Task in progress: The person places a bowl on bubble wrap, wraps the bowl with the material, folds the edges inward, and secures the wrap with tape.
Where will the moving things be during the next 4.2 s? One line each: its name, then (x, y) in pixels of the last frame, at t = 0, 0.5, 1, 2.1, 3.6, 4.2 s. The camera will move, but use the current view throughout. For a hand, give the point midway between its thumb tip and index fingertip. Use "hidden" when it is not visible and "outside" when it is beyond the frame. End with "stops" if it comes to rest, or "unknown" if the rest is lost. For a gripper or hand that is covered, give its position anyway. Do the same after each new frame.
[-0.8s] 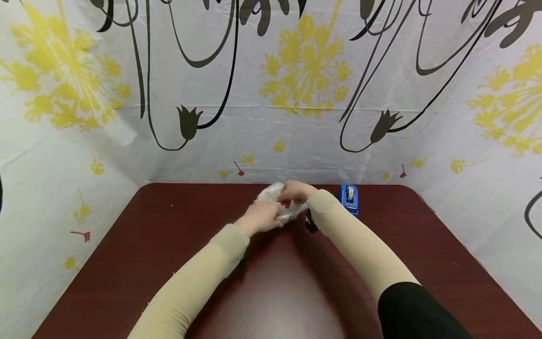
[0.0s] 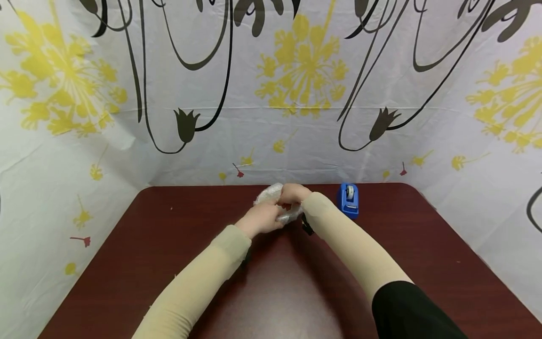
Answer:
right hand: (286, 207) (288, 206) (286, 204) (286, 208) (299, 219) (297, 217)

